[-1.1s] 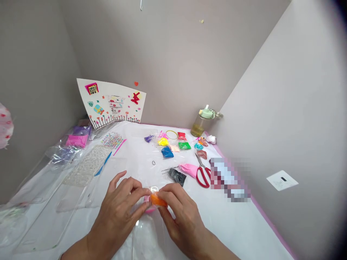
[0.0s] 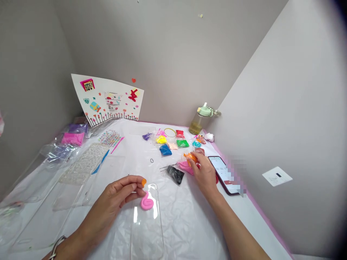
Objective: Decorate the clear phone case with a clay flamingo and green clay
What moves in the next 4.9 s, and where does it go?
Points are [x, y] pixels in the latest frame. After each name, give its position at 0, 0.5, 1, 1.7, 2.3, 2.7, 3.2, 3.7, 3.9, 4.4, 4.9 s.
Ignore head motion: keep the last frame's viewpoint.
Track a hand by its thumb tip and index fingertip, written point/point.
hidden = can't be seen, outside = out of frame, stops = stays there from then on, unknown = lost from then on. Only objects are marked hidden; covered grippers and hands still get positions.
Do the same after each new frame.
small orange clay piece: [144, 182] [142, 182] [140, 183] [151, 196] [151, 200] [151, 203] [154, 197] [154, 200] [153, 201] [153, 203] hidden
left hand: [138, 181]/[144, 184] [140, 180]/[144, 188] [139, 180]/[147, 180] [152, 193]/[153, 197] [152, 199]/[152, 203] [152, 200]/[149, 204] [150, 192]/[149, 196] [149, 206]/[158, 208] [147, 201]/[156, 203] [151, 203]/[154, 197] [148, 193]/[147, 186]
right hand: [190, 158]/[190, 154] [187, 162]/[191, 149] [165, 187]/[159, 184] [153, 203]/[151, 195] [156, 201]/[151, 206] [155, 204]/[150, 205] [153, 201]/[154, 199] [153, 198]/[150, 201] [153, 199]/[150, 198] [158, 195]/[159, 193] [181, 155]/[181, 155]

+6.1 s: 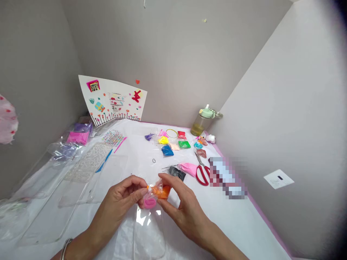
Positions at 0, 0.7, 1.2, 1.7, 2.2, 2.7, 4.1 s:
bag of orange clay: [162, 191] [161, 191] [162, 192] [163, 191] [161, 194] [155, 201] [188, 151]
small orange clay piece: [148, 187] [150, 190] [152, 193] [150, 193] [148, 194] hidden [152, 192]
left hand: [148, 187]/[147, 190] [150, 189]/[153, 188] [151, 192]/[152, 199] [151, 190]/[149, 206] [150, 190]/[150, 205] [150, 198]/[145, 206] [152, 189]/[153, 180]
right hand: [159, 200]/[159, 177] [164, 195]/[159, 179] [164, 194]/[159, 180] [165, 194]/[160, 181] [164, 196]/[158, 183] [162, 206]/[150, 192] [154, 205]/[153, 193]

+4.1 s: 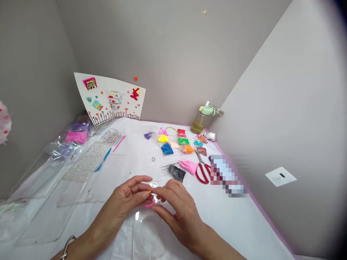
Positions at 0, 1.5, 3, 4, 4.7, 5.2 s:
small orange clay piece: [150, 191] [152, 199] [155, 200] hidden [141, 185] [141, 185]
left hand: [151, 189]/[152, 179] [153, 199]/[155, 197] [152, 202]/[156, 198] [153, 205]/[158, 200] [142, 186]/[142, 186] [141, 184]/[143, 183]
right hand: [153, 204]/[151, 192] [158, 195]/[160, 201] [153, 201]/[156, 201] [154, 198]/[152, 188] [151, 205]/[153, 195] [150, 206]/[152, 202]

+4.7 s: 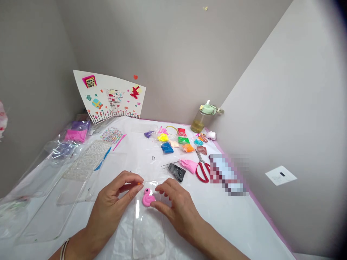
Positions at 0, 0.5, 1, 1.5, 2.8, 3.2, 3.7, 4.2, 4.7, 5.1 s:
small orange clay piece: [142, 183] [142, 183] [142, 183] [143, 182] [149, 189] stops
pink clay flamingo: [149, 199] [149, 198] [151, 196] [154, 191] [155, 194] stops
left hand: [143, 185]/[143, 185] [141, 182]/[144, 181] [144, 184]/[143, 183] [144, 183]/[143, 181] [147, 191]/[148, 193] [148, 191]/[148, 189] stops
right hand: [152, 203]/[154, 194] [150, 204]/[153, 201] [153, 201]/[152, 198] [149, 201]/[156, 191] [150, 201]/[151, 190] stops

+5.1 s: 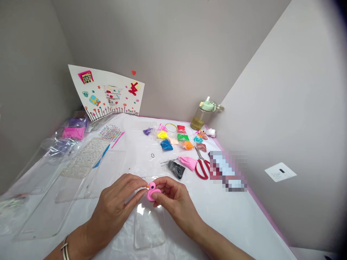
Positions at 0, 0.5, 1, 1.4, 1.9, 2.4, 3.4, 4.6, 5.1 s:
left hand: [144, 190]/[149, 187] [142, 190]/[149, 186] [144, 189]/[147, 181] [144, 190]/[151, 182] [143, 190]/[152, 183] [144, 188]/[147, 188] [143, 189]/[149, 188] [150, 191]/[150, 180] [149, 186]/[148, 178]

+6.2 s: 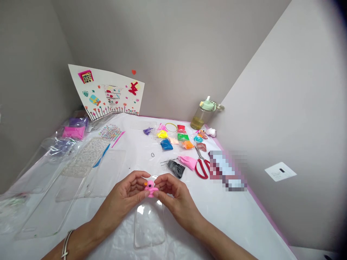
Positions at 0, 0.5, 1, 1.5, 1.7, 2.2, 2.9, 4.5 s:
clear phone case: [150, 212] [150, 212] [150, 212] [150, 212] [150, 212] [150, 208] [150, 209] [148, 188]
left hand: [152, 188]/[151, 177] [150, 186]/[149, 176] [141, 176]/[140, 170] [140, 176]/[141, 171] [141, 177]/[141, 172] [141, 197]/[140, 186] [139, 202]/[140, 190] unknown
right hand: [151, 192]/[153, 188] [153, 197]/[154, 187] [154, 194]/[155, 189] [151, 196]/[152, 189] [153, 197]/[153, 190] [155, 196]/[153, 192] [156, 197]/[153, 190] [160, 193]/[163, 194]

